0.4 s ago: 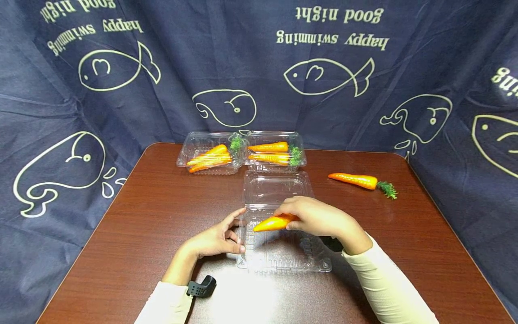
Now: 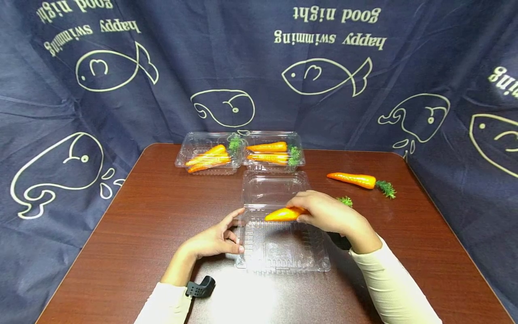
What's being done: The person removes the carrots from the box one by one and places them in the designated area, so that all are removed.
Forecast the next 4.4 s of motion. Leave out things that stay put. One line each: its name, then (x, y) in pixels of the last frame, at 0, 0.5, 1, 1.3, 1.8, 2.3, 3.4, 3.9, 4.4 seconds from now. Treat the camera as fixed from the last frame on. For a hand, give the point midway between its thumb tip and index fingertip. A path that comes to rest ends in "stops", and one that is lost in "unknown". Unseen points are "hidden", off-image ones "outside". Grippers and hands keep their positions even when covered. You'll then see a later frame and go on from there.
orange toy carrot with green top: (293, 213) (304, 207) (315, 203) (323, 201) (338, 198) (346, 193) (353, 184) (354, 184) (360, 185)
right hand: (297, 216) (307, 208) (318, 205) (326, 203) (342, 199) (350, 194) (356, 183) (355, 183) (334, 189)

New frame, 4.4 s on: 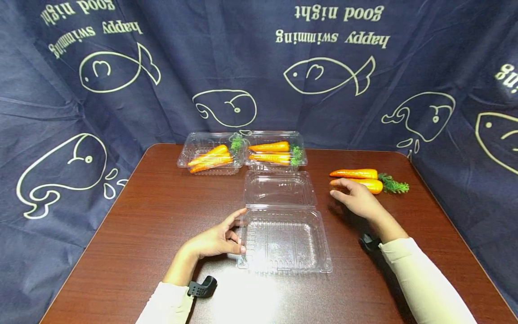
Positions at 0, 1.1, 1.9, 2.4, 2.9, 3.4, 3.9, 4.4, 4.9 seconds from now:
clear clamshell box with two carrots: (274, 151) (274, 151) (274, 151) (275, 151) (274, 151) (269, 152) (259, 152) (247, 152) (236, 152)
clear clamshell box with two carrots: (213, 153) (213, 153) (213, 153) (211, 153) (210, 152) (205, 153) (194, 155) (180, 157) (170, 157)
left hand: (250, 229) (250, 229) (248, 211) (260, 163) (265, 159) (257, 160) (246, 161) (231, 162) (221, 162)
right hand: (336, 189) (321, 217) (323, 220) stops

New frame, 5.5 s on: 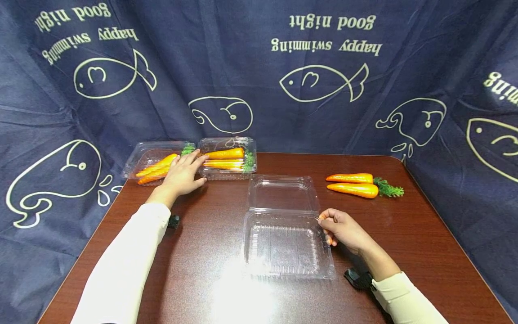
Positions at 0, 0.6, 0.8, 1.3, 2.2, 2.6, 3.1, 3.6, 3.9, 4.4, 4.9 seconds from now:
open clear plastic clamshell box: (286, 228) (285, 214) (284, 208) (285, 193) (285, 187) stops
clear clamshell box with two carrots: (227, 158) (226, 159) (226, 159) (225, 161) (222, 174) (222, 178) (220, 185) (217, 198) (215, 207) (211, 220) (209, 230)
left hand: (210, 168) (209, 168) (209, 168) (209, 171) (204, 186) (203, 190) (201, 199) (195, 215) (193, 223) (184, 234) (180, 246)
right hand: (324, 224) (322, 211) (322, 205) (320, 189) (320, 181) stops

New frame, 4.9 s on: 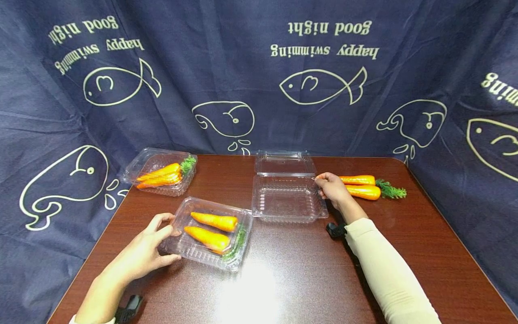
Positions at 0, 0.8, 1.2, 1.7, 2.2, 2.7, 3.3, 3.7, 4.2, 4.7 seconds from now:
open clear plastic clamshell box: (286, 186) (278, 186) (267, 185) (253, 184) (240, 185) (228, 185) (217, 185) (212, 185) stops
clear clamshell box with two carrots: (211, 231) (218, 241) (229, 245) (239, 247) (247, 247) (251, 248) (252, 248) (252, 247) (260, 248) (271, 249)
left hand: (184, 248) (190, 261) (199, 265) (212, 270) (221, 270) (226, 270) (227, 270) (228, 269) (235, 270) (249, 272)
right hand: (321, 181) (312, 181) (301, 181) (286, 180) (273, 180) (261, 180) (250, 179) (244, 178) (258, 174) (292, 174)

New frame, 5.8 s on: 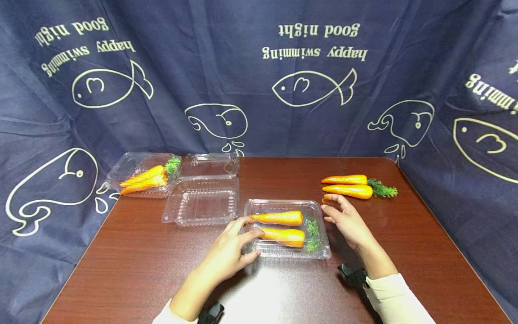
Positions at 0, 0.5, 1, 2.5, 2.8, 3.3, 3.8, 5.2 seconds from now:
clear clamshell box with two carrots: (284, 228) (280, 210) stops
left hand: (267, 245) (264, 225) (263, 221) (253, 228) (254, 228) (254, 230) (255, 232) (252, 227)
right hand: (328, 202) (323, 215) (319, 226) (320, 229) (320, 229) (321, 229) (321, 230) (317, 222)

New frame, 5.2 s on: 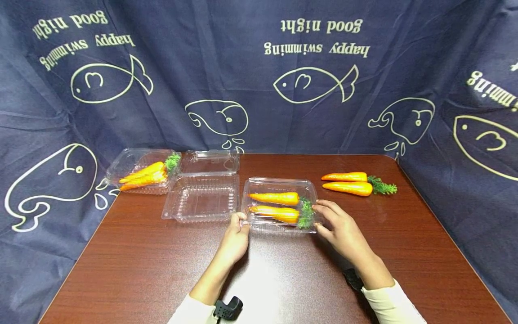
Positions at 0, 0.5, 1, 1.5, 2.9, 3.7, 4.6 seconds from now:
right hand: (318, 218) (320, 211) (322, 193) (319, 168) (308, 165) (305, 173) (283, 180)

